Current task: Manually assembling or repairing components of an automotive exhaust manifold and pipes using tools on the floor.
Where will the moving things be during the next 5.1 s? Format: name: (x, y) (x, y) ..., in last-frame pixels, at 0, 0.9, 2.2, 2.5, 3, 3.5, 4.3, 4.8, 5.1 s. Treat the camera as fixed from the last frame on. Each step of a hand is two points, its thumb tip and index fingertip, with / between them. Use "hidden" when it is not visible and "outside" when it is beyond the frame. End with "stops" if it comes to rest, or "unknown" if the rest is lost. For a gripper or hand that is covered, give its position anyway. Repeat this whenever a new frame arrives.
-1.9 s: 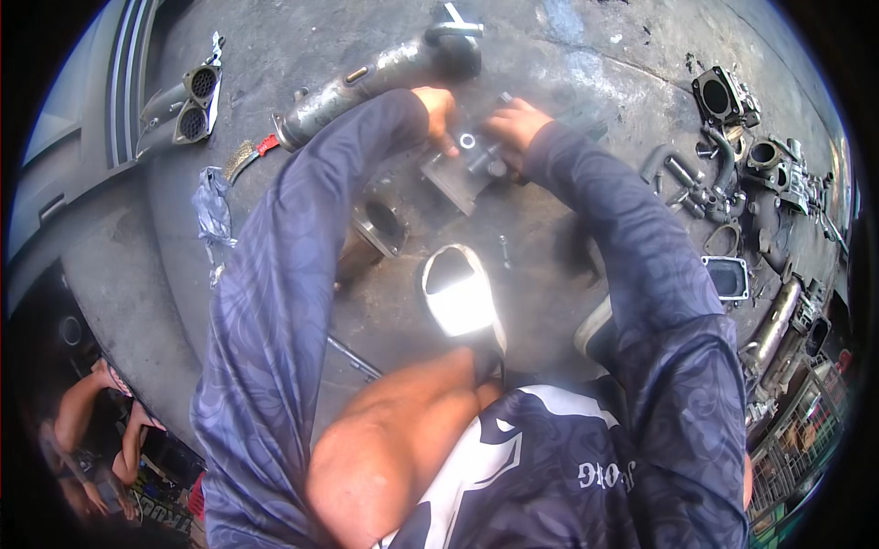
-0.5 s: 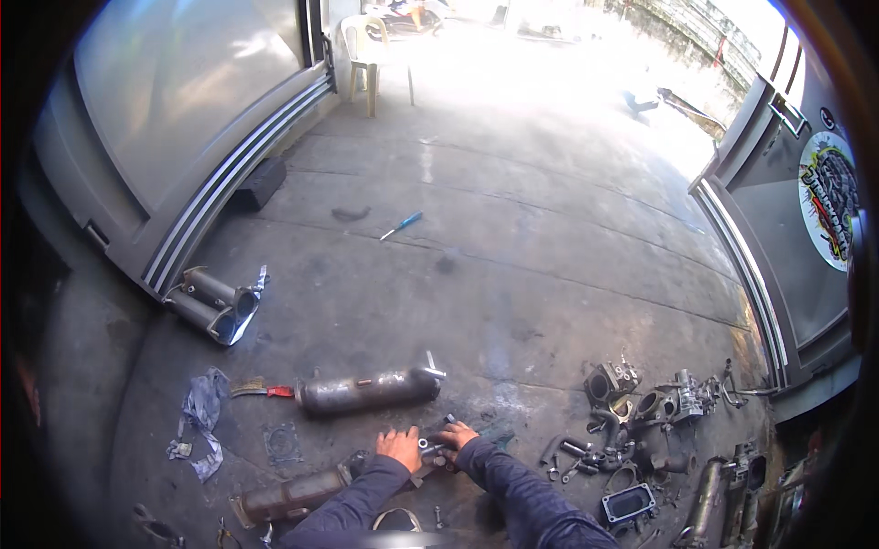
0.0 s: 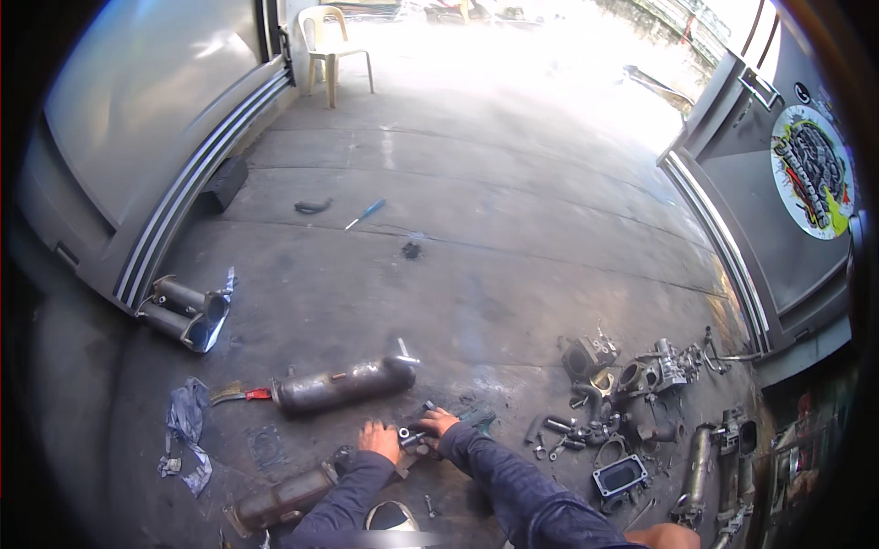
cast metal valve housing: (411, 447) (408, 445) (390, 443) (400, 443) (407, 448) (407, 449) (413, 446) stops
small metal socket: (429, 408) (423, 417) hidden (405, 410) (425, 406) (425, 406) hidden hidden hidden
left hand: (394, 445)/(390, 432) (389, 440)/(386, 426) (389, 442)/(379, 433) (377, 443)/(365, 429) (389, 440)/(383, 429) (398, 442)/(392, 429) (385, 426)/(374, 419) (385, 429)/(385, 424) (384, 429)/(384, 424)
right hand: (424, 443)/(411, 425) (400, 422)/(416, 410) (393, 429)/(392, 427) (416, 422)/(400, 408) (475, 509)/(462, 498) (473, 506)/(469, 501) (424, 428)/(411, 423) (432, 438)/(413, 427) (418, 433)/(414, 422)

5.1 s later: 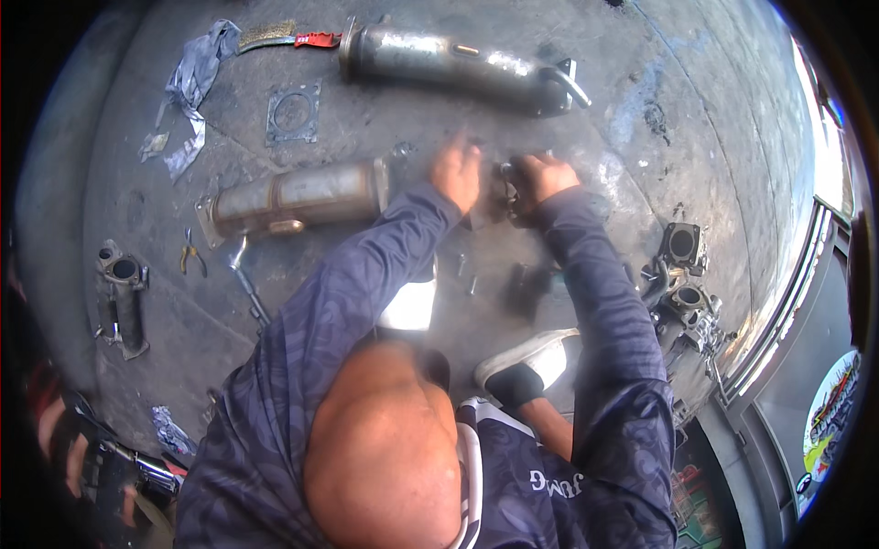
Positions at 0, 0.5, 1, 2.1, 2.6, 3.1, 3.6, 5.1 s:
cast metal valve housing: (493, 192) (496, 191) (494, 192) (495, 191) (496, 190) (509, 199) (526, 176) (454, 185)
teal cordless impact wrench: hidden hidden hidden hidden hidden (579, 240) (567, 221) (568, 223)
left hand: (468, 149)/(470, 142) (468, 148)/(470, 143) (471, 149)/(472, 142) (470, 151)/(471, 144) (475, 151)/(477, 144) (550, 213)/(559, 187) (528, 184)/(518, 170) (488, 171)/(468, 154)
right hand: (513, 181)/(515, 165) (518, 188)/(532, 172) (517, 170)/(528, 164) (513, 179)/(531, 173) (505, 166)/(522, 160) (576, 210)/(592, 197) (557, 206)/(565, 198) (479, 205)/(488, 192)

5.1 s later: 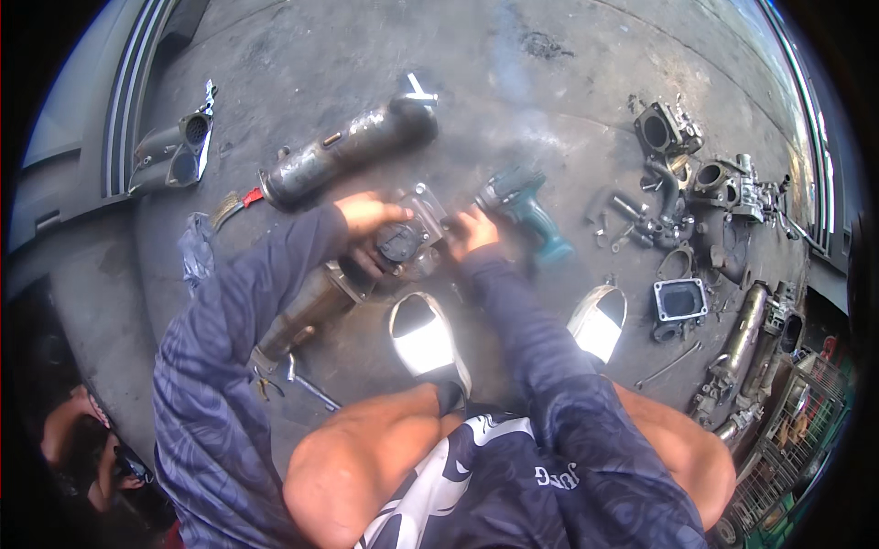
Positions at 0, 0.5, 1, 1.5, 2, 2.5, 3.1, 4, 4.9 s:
cast metal valve housing: (408, 236) (405, 252) (410, 250) (417, 243) (417, 245) (416, 257) (423, 237) (417, 243) (425, 231)
left hand: (410, 212)/(400, 206) (421, 295)/(428, 276) (444, 292)/(441, 278) (451, 287)/(447, 272) (450, 287)/(444, 274) (449, 285)/(438, 276) (456, 278)/(449, 271) (453, 279)/(446, 271) (465, 271)/(456, 263)
right hand: (447, 235)/(446, 220) (430, 220)/(445, 227) (427, 214)/(456, 218) (437, 219)/(468, 223) (450, 206)/(481, 217) (435, 231)/(469, 218) (447, 216)/(475, 216) (443, 224)/(468, 221) (448, 208)/(486, 202)

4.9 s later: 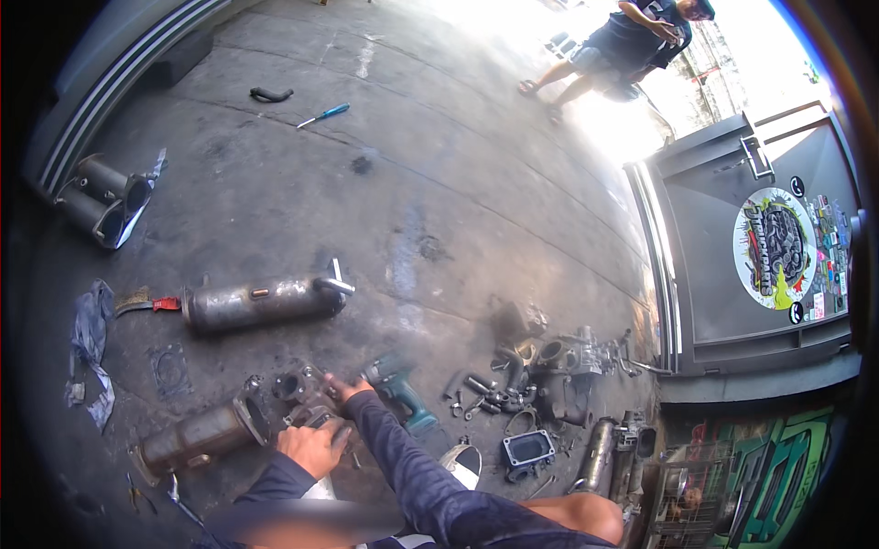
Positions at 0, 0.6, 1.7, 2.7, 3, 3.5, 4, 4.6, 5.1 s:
cast metal valve housing: (305, 398) (291, 406) (296, 404) (299, 407) (315, 393) (289, 411) (291, 408) stops
left hand: (347, 434)/(338, 428) (333, 435)/(325, 428) (326, 436)/(317, 427) (328, 444)/(332, 431) (336, 421)/(343, 410) (311, 444)/(314, 433) (316, 441)/(318, 430) (322, 439)/(325, 428) (315, 438)/(317, 429)
right hand: (322, 381)/(351, 379) (319, 392)/(338, 398) (315, 390)/(338, 392) (315, 403)/(330, 413) (336, 378)/(357, 380) (312, 397)/(321, 412) (320, 393)/(328, 405) (323, 393)/(326, 408) (327, 393)/(322, 400)

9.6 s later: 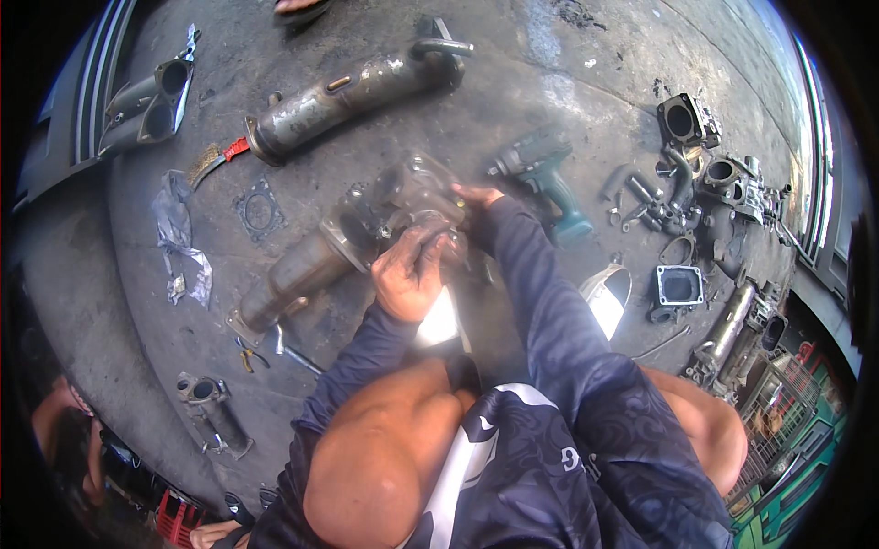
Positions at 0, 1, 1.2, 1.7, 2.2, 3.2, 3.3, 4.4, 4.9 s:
cast metal valve housing: (418, 200) (417, 199) (418, 201) (423, 201) (429, 203) (426, 202) (428, 201) (431, 199) (443, 193)
left hand: (439, 236)/(439, 224) (431, 235)/(434, 224) (436, 236)/(436, 223) (459, 236)/(463, 225) (468, 260)/(468, 243) (462, 263)/(463, 247) (463, 262)/(464, 246) (460, 261)/(466, 244) (484, 247)/(485, 228)
right hand: (452, 188)/(446, 192) (476, 228)/(491, 220) (449, 167)/(467, 167) (440, 155)/(459, 162) (449, 146)/(454, 153) (435, 147)/(454, 152) (436, 149)/(456, 154) (440, 145)/(450, 153) (489, 160)/(478, 148)

